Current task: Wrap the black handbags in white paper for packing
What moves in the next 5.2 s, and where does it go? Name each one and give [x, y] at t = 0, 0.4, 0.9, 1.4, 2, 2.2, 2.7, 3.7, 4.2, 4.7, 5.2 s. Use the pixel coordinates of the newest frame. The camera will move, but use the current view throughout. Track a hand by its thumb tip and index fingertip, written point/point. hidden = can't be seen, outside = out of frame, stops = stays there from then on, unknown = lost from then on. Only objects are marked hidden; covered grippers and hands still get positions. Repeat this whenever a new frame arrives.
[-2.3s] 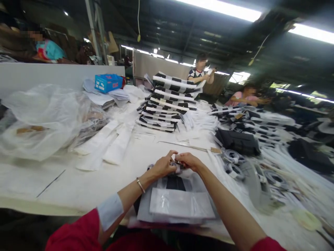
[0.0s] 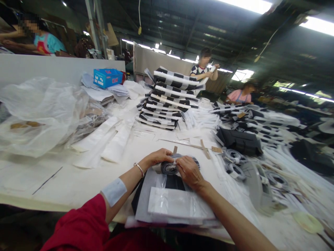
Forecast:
left hand: [175, 163]/[174, 162] [175, 164]/[172, 163] [176, 158]/[172, 160] [176, 154]/[172, 157] [174, 164]/[174, 161] [172, 162]/[173, 159] [170, 162]/[172, 159] [172, 162]/[170, 159] [171, 163]/[170, 159] [173, 158]/[170, 158] [172, 157]/[169, 156]
right hand: [178, 164]/[176, 167] [179, 162]/[175, 165] [177, 159]/[177, 164] [178, 162]/[176, 165] [175, 161]/[178, 161] [174, 160]/[175, 159] [175, 160]/[172, 160] [173, 168]/[170, 161] [172, 162]/[170, 162] [237, 171]/[235, 168] [280, 193]/[279, 197]

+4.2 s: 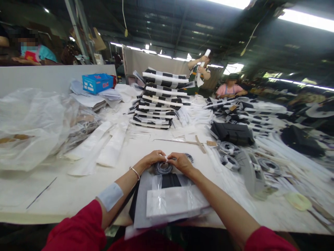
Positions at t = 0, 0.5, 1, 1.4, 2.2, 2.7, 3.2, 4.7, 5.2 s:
bundle of white wrapping sheets: hidden hidden hidden hidden hidden hidden [195, 78] [196, 91] [202, 93]
left hand: [167, 161]/[166, 158] [169, 156]/[166, 156] [168, 155]/[165, 155] [168, 155]/[165, 155] [165, 152]/[164, 155] [165, 152]/[164, 155] [166, 156]/[163, 155] unknown
right hand: [169, 160]/[167, 160] [230, 162]/[228, 159] [272, 178]/[271, 182] [277, 182]/[274, 183] [173, 156]/[176, 148] [166, 158]/[169, 157] [166, 157]/[169, 156] [195, 91]/[192, 92] [198, 108]/[198, 108]

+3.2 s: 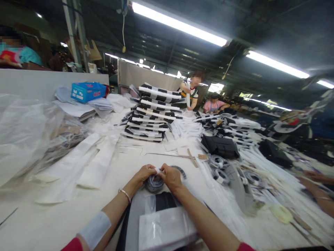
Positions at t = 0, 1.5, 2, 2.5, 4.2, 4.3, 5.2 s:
bundle of white wrapping sheets: [188, 96] [188, 105] [194, 108] [206, 112] [94, 126] [94, 126] [71, 184]
right hand: [160, 172]/[163, 171] [187, 105]/[185, 106] [190, 121]/[191, 121] [196, 134]/[195, 141] [116, 125]/[117, 126] [118, 127]/[119, 128] [97, 183]/[104, 182]

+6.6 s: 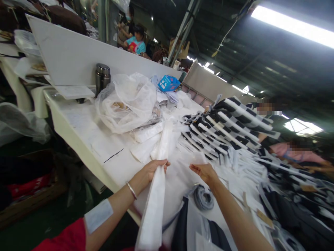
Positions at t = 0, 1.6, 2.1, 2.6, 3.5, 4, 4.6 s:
bundle of white wrapping sheets: [159, 178] [167, 162] [169, 171] [165, 176] [166, 174] stops
left hand: [168, 161]/[168, 164] [174, 156]/[171, 153] [180, 158]/[181, 146] [188, 151]/[190, 146] [183, 150]/[177, 150] [182, 143]/[183, 147] [174, 143]/[176, 144]
right hand: [191, 160]/[194, 159] [204, 168]/[207, 171] [197, 145]/[194, 148] [172, 152]/[175, 156] [181, 146]/[178, 145] [183, 151]/[182, 149] [184, 146]/[183, 151]

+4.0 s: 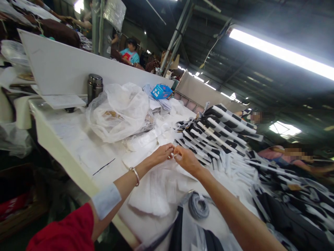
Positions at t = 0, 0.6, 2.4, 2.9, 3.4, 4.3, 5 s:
black handbag partly wrapped in white paper: [198, 236] [198, 236] [198, 236] outside [202, 241] [208, 250] [208, 247]
bundle of white wrapping sheets: [158, 183] [158, 182] [148, 150] stops
left hand: [174, 150]/[176, 154] [168, 150]/[169, 151] [225, 229]/[223, 220] outside [183, 242]/[196, 227] [177, 249]/[194, 232] outside

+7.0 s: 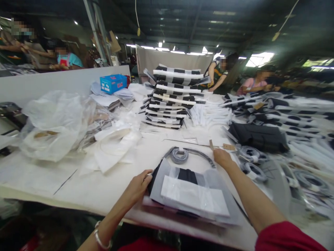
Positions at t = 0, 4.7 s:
left hand: [150, 175]/[153, 172] [101, 149]/[98, 147]

